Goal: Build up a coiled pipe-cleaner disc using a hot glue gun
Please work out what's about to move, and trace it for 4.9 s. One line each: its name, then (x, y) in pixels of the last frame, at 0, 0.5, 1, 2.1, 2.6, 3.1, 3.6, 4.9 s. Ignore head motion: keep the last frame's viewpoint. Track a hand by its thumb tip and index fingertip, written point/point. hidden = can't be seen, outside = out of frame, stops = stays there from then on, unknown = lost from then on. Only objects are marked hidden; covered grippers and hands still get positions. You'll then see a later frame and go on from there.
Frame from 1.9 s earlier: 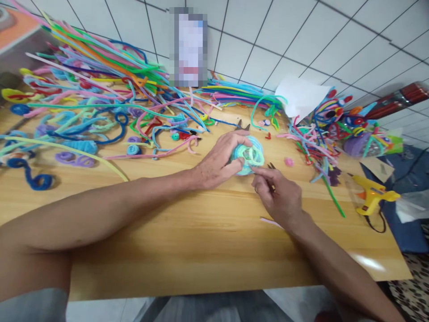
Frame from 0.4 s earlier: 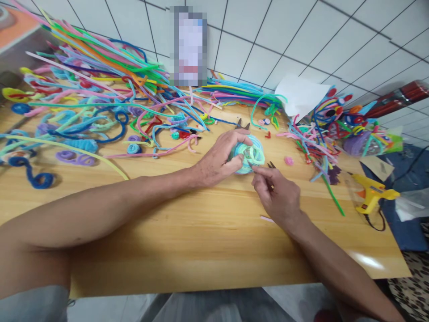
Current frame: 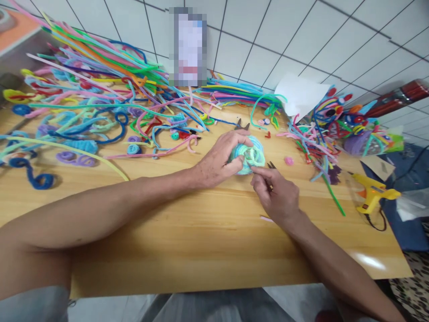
small metal scissors: hidden hidden hidden (253, 171) (262, 179) (317, 183) hidden hidden
left hand: (242, 161)/(251, 147) (243, 161)/(251, 147) (243, 162)/(251, 147) (242, 154)/(251, 149) (241, 160)/(251, 149) (243, 160)/(251, 149) (247, 165)/(250, 150) (248, 170)/(257, 154)
right hand: (257, 177)/(250, 169) (260, 178)/(253, 170) (259, 179)/(251, 171) (257, 178)/(249, 171) (267, 183)/(261, 172) (298, 172)/(298, 168) (259, 167)/(255, 156) (266, 164)/(257, 163)

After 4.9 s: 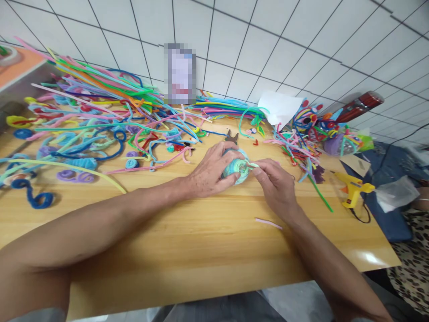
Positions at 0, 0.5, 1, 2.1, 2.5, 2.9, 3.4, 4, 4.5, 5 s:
left hand: (239, 176)/(245, 160) (238, 175)/(244, 162) (236, 174)/(244, 165) (238, 178)/(243, 165) (242, 183)/(248, 167) (243, 187)/(248, 167) (242, 186)/(246, 166) (242, 185)/(248, 167) (238, 175)/(246, 170) (239, 175)/(244, 170)

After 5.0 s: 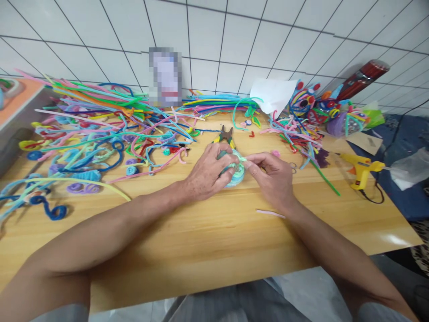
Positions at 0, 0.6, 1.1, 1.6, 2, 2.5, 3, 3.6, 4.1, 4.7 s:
yellow hot glue gun: (363, 165) (363, 165) (366, 170) (351, 153) (281, 175) (275, 174) (274, 173) (275, 174) (276, 174) (278, 175)
right hand: (244, 162)/(242, 163) (245, 160)/(243, 155) (363, 176)/(372, 179) (324, 158)/(321, 155) (273, 183)/(269, 173) (270, 179)/(265, 170) (268, 179)/(263, 172) (270, 180)/(266, 176) (270, 180)/(268, 177) (271, 181)/(270, 178)

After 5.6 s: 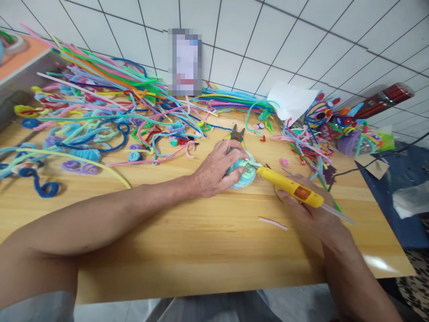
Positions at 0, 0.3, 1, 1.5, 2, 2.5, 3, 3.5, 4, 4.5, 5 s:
yellow hot glue gun: (292, 187) (292, 187) (291, 187) (292, 189) (296, 190) (421, 183) (368, 184) (376, 183) stops
left hand: (243, 169)/(249, 162) (242, 169)/(249, 162) (243, 169)/(249, 162) (243, 169)/(250, 162) (242, 169)/(248, 162) (240, 168)/(247, 161) (240, 168)/(248, 162) (242, 169)/(247, 163) (246, 174)/(248, 165) (245, 178)/(247, 170) (243, 176)/(250, 173)
right hand: (280, 191)/(278, 187) (281, 192)/(278, 185) (279, 192)/(276, 183) (280, 193)/(277, 185) (284, 196)/(281, 189) (374, 186)/(381, 187) (360, 175)/(360, 178) unknown

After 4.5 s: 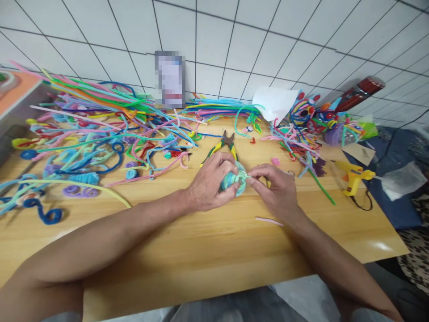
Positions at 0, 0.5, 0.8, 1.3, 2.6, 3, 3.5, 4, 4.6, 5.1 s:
right hand: (247, 176)/(247, 179) (247, 176)/(247, 178) (245, 177)/(247, 176) (245, 176)/(250, 175) (250, 181)/(244, 180) (248, 184)/(241, 181) (245, 184)/(241, 180) (243, 184)/(240, 182) stops

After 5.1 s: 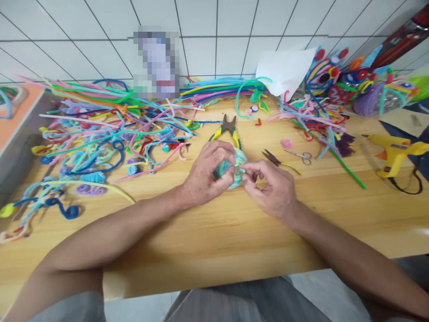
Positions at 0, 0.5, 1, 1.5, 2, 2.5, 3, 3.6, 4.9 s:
left hand: (233, 167)/(234, 166) (232, 168)/(234, 164) (230, 167)/(237, 168) (230, 168)/(236, 167) (232, 165)/(234, 165) (229, 170)/(230, 168) (231, 172)/(230, 169) (230, 177)/(233, 157) (233, 182)/(233, 157)
right hand: (245, 174)/(239, 173) (245, 173)/(238, 171) (246, 173)/(238, 170) (245, 173)/(239, 170) (245, 173)/(237, 169) (242, 175)/(235, 171) (242, 175)/(236, 171) (241, 179)/(232, 178) (240, 181)/(233, 180)

